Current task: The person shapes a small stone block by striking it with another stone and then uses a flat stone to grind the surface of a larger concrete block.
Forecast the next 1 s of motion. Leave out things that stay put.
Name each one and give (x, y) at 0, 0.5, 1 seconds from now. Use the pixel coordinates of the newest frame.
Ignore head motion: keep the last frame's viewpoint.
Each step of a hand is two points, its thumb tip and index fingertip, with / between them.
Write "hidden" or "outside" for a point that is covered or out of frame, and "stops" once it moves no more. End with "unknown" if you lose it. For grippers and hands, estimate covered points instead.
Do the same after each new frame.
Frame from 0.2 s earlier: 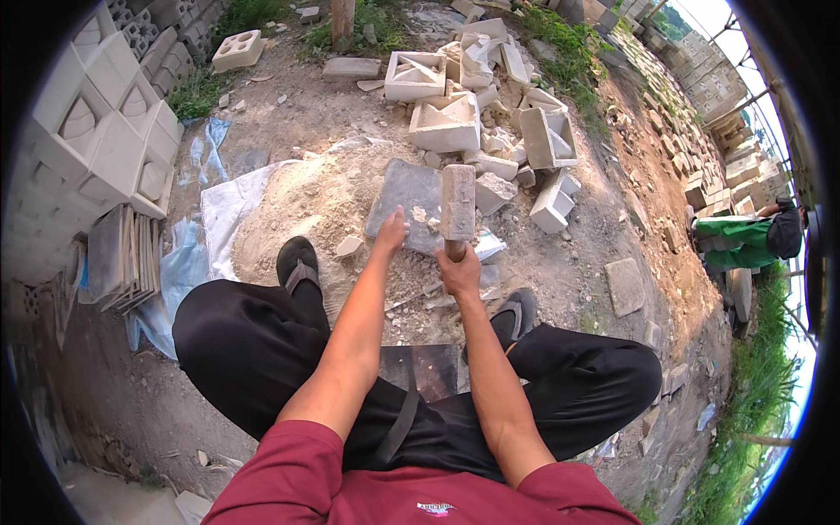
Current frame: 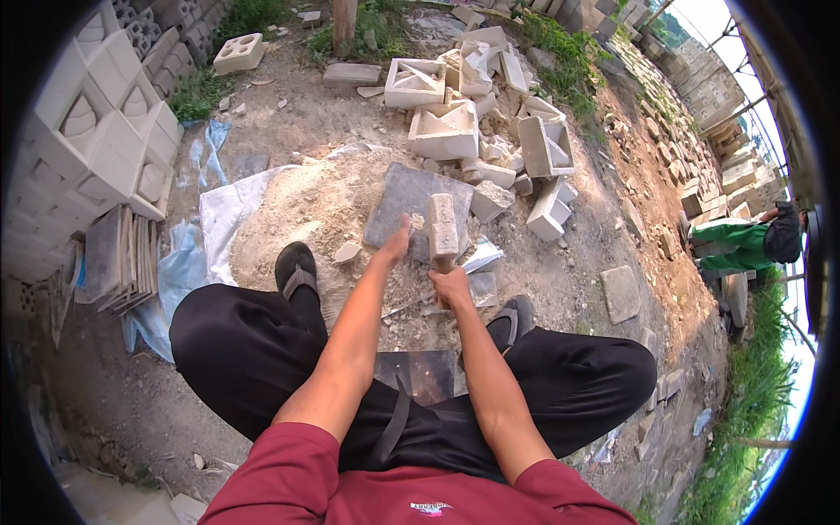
left hand: (402, 214)/(408, 221) (408, 222)/(412, 231) (423, 216)/(420, 235)

